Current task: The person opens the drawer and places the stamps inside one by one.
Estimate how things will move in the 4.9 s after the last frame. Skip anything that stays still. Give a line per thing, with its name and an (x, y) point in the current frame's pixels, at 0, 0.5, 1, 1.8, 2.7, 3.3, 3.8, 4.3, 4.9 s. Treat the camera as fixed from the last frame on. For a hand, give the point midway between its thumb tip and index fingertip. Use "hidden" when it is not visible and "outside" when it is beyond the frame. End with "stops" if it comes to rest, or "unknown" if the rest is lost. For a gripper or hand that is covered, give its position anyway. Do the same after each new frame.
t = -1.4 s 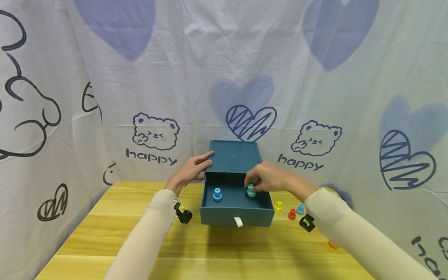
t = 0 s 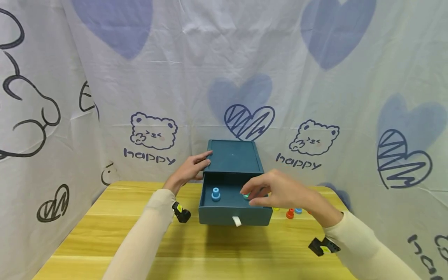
teal drawer with white pull tab: (235, 208) (235, 208) (235, 207) (233, 198) (230, 185) (230, 181) stops
right hand: (243, 198) (240, 210) (234, 224) (231, 208) (231, 191) (230, 185) (230, 185) (231, 191) (227, 199)

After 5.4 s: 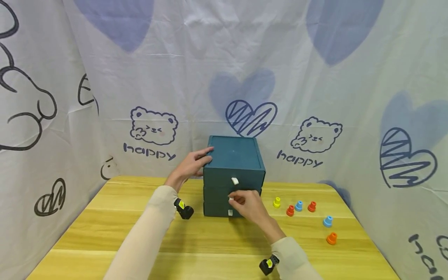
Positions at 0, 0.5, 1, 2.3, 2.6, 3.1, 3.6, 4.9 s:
teal drawer with white pull tab: (227, 197) (228, 198) (228, 201) (232, 208) (233, 211) (233, 213) (233, 215) (234, 217)
right hand: (227, 197) (228, 200) (228, 204) (228, 220) (228, 224) (228, 227) (228, 232) (232, 232)

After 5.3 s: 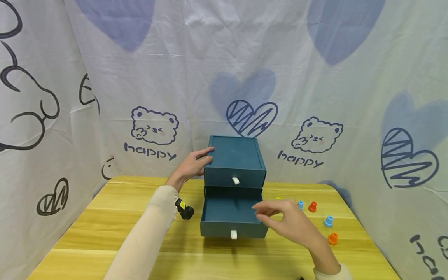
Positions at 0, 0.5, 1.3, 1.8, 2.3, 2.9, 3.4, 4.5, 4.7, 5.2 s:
red stamp: (290, 211) (290, 211) (290, 211) (290, 211) (290, 213) (289, 215) (288, 216) (285, 203) (284, 201) (274, 196)
right hand: (251, 211) (263, 204) (279, 197) (284, 199) (284, 204) (283, 211) (282, 212) (279, 201) (278, 199) (269, 195)

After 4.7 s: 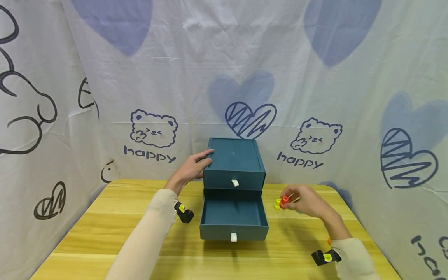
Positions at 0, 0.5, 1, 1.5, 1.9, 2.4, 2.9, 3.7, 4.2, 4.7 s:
red stamp: (283, 202) (274, 198) (256, 194) (244, 199) (236, 203) (226, 209) (225, 211) (224, 216) stops
right hand: (278, 201) (269, 196) (252, 193) (239, 197) (232, 200) (222, 206) (221, 208) (221, 209) (234, 203) (259, 194)

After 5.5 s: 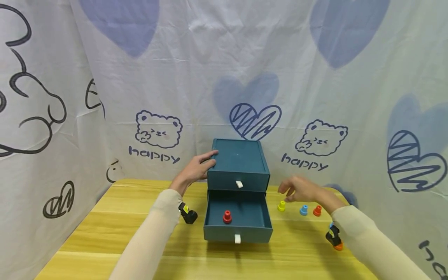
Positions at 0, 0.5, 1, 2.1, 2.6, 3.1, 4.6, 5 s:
yellow stamp: (281, 206) (281, 206) (281, 206) (281, 206) (281, 207) (285, 200) (271, 195) (263, 199)
right hand: (277, 194) (278, 200) (277, 202) (277, 205) (277, 205) (279, 199) (267, 195) (258, 198)

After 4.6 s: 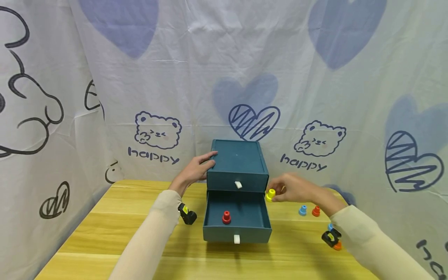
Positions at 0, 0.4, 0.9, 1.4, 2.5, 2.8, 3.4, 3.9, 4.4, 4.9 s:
yellow stamp: (270, 195) (262, 199) (254, 204) (248, 208) (246, 213) stops
right hand: (266, 196) (257, 198) (249, 202) (244, 206) (244, 209) (245, 203) (249, 207) (243, 224) (238, 240) (231, 239)

